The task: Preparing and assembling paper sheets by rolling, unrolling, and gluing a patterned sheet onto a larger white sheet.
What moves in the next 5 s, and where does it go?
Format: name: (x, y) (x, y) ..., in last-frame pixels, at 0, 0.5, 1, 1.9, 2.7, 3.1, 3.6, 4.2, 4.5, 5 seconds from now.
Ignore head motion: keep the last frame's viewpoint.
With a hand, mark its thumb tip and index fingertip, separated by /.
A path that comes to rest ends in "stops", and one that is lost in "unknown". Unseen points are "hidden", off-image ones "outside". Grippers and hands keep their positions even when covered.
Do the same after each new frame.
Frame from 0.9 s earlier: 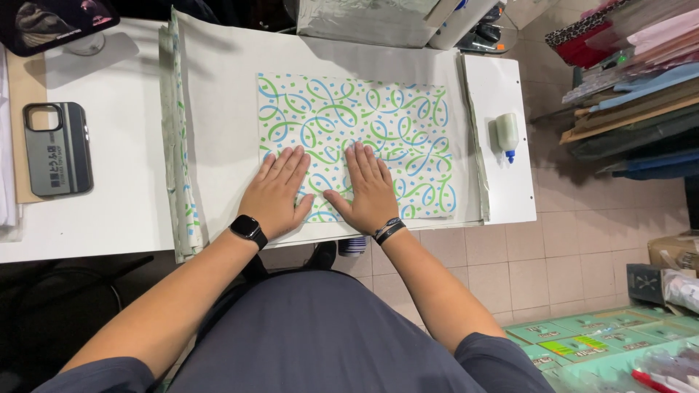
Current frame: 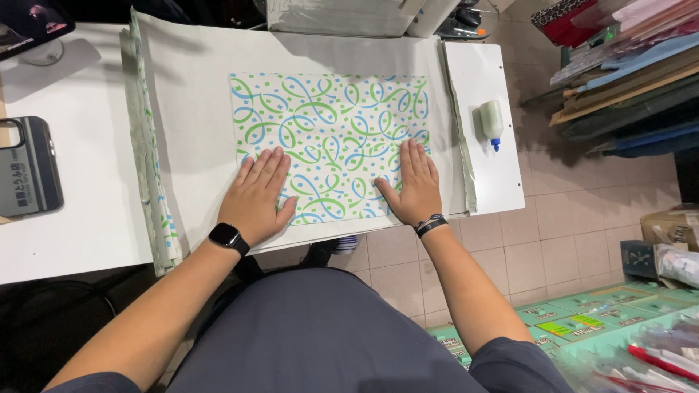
left hand: (294, 201)/(287, 161) (294, 200)/(286, 161) (319, 196)/(323, 165) (321, 202)/(313, 164) (298, 208)/(282, 167) (296, 216)/(275, 169) (290, 222)/(271, 178) (313, 179)/(271, 140) (306, 169)/(244, 134) (259, 159)/(212, 126)
right hand: (374, 180)/(403, 145) (387, 175)/(419, 143) (352, 182)/(370, 151) (378, 190)/(396, 155) (391, 186)/(422, 155) (395, 180)/(428, 155) (400, 178)/(433, 156) (398, 184)/(431, 156) (400, 189)/(430, 158) (402, 192)/(432, 159)

